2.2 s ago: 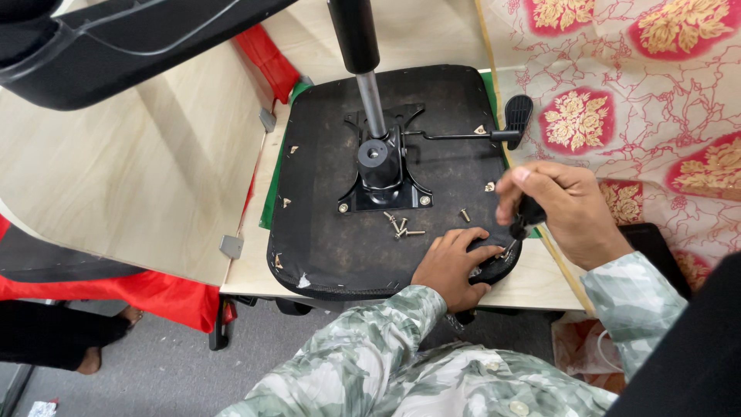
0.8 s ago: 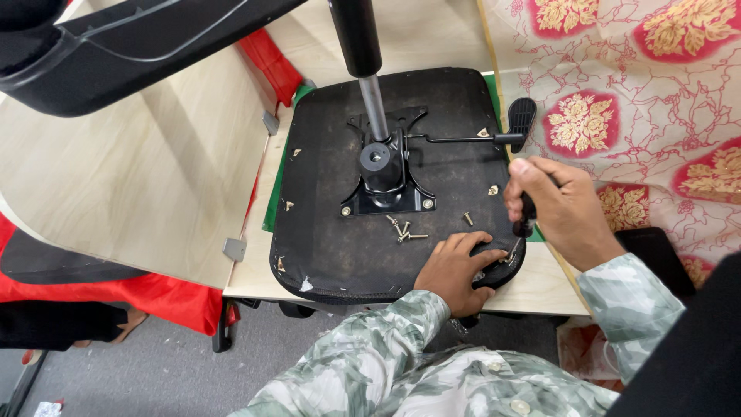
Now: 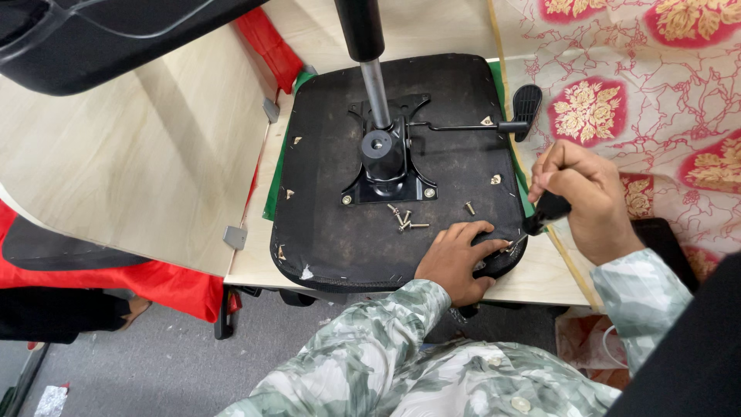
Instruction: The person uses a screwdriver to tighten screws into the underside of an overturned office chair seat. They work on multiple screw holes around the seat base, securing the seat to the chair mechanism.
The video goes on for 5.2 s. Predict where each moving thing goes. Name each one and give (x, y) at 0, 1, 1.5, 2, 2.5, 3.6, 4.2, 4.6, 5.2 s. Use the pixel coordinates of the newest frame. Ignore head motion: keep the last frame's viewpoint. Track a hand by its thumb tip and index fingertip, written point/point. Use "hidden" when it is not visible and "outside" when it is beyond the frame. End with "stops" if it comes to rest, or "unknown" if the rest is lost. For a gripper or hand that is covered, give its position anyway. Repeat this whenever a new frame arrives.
black-handled screwdriver: (538, 219) (525, 210) (537, 213) (534, 208) (538, 214) (535, 214) (538, 212) (529, 212) (528, 215)
right hand: (548, 173)/(547, 187) (537, 178)/(518, 184) (544, 170)/(529, 168) (557, 156)/(528, 164) (540, 165)/(534, 177) (531, 173)/(544, 177) (554, 149)/(533, 183) (550, 176)/(520, 183) (525, 177)/(521, 178)

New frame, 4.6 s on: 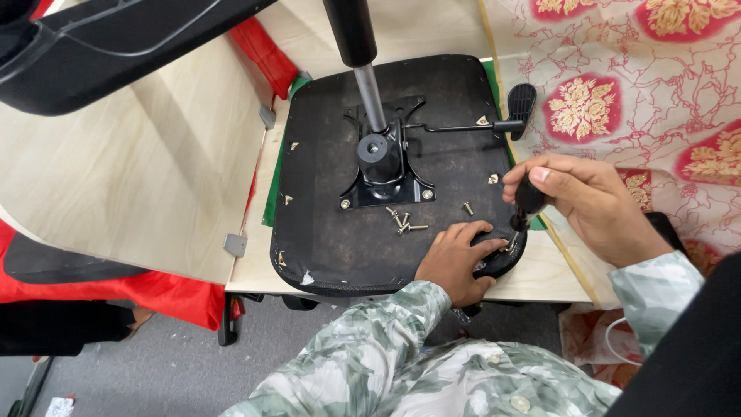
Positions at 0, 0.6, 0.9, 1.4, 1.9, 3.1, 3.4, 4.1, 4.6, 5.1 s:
right hand: (542, 173)/(513, 182) (518, 175)/(514, 176) (521, 167)/(496, 172) (550, 165)/(517, 176) (534, 169)/(534, 182) (530, 165)/(534, 176) (500, 167)/(481, 186) (540, 173)/(519, 181) (537, 160)/(533, 166) (545, 163)/(519, 187)

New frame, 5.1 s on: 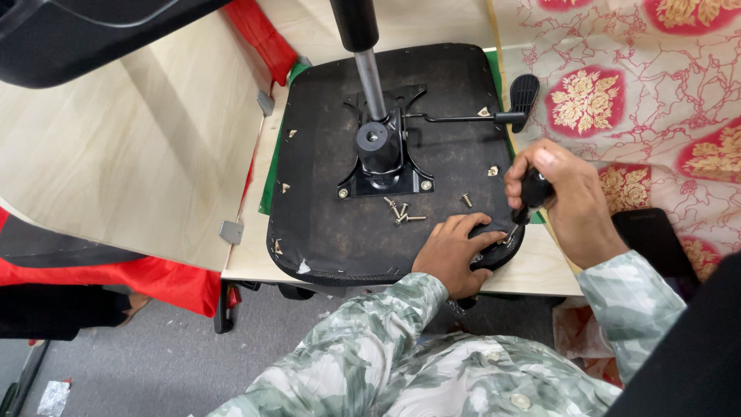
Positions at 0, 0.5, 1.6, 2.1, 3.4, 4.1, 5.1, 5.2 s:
right hand: (548, 156)/(521, 180) (525, 169)/(521, 177) (549, 153)/(515, 161) (524, 168)/(539, 170) (546, 148)/(514, 156) (507, 173)/(513, 176) (514, 171)/(495, 179) (513, 170)/(501, 176)

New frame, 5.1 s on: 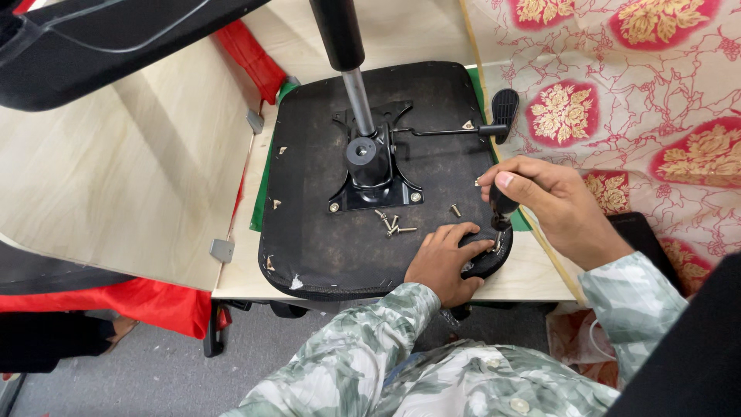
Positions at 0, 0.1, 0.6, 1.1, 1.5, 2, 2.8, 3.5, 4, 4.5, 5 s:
black-handled screwdriver: (501, 212) (503, 212) (514, 213) (509, 206) (511, 211) (508, 215) (507, 214) (499, 218) (519, 213) stops
right hand: (503, 179)/(485, 187) (501, 178)/(490, 184) (519, 176)/(490, 164) (525, 150)/(502, 180) (518, 175)/(513, 177) (504, 179)/(478, 183) (512, 179)/(502, 182) (483, 174)/(481, 203) (549, 172)/(522, 178) (518, 167)/(518, 174) (517, 152)/(501, 182)

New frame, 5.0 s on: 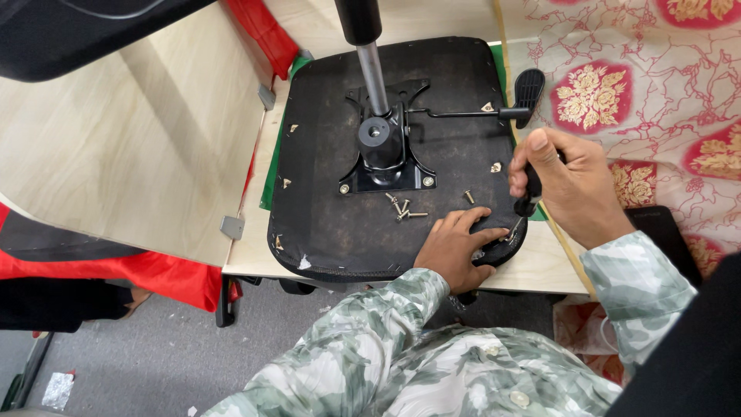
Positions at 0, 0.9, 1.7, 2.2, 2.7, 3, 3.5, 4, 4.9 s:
right hand: (534, 133)/(514, 165) (532, 154)/(550, 162) (536, 146)/(511, 159) (527, 157)/(529, 166) (533, 134)/(512, 168) (538, 157)/(519, 162) (520, 153)/(522, 151) (510, 130)/(503, 161) (527, 165)/(506, 165)

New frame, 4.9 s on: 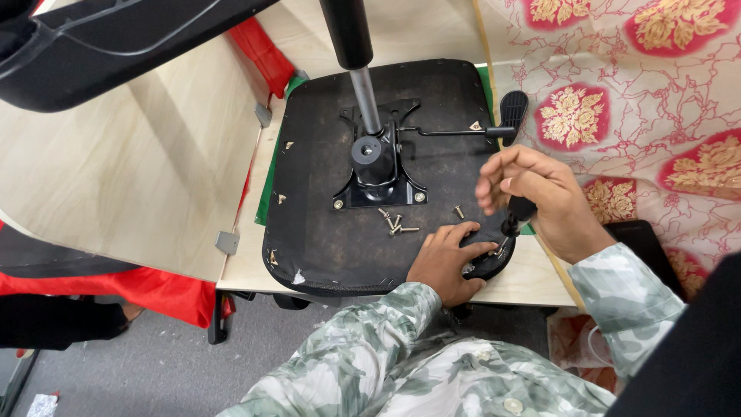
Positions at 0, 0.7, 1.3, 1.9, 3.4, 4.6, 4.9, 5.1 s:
black-handled screwdriver: (514, 219) (499, 209) (504, 208) (517, 210) (513, 215) (518, 215) (515, 215) (514, 226)
right hand: (513, 182)/(494, 182) (515, 177)/(495, 186) (512, 160)/(492, 172) (547, 171)/(522, 179) (550, 177)/(524, 181) (547, 154)/(518, 189) (538, 169)/(506, 182) (529, 191)/(508, 203)

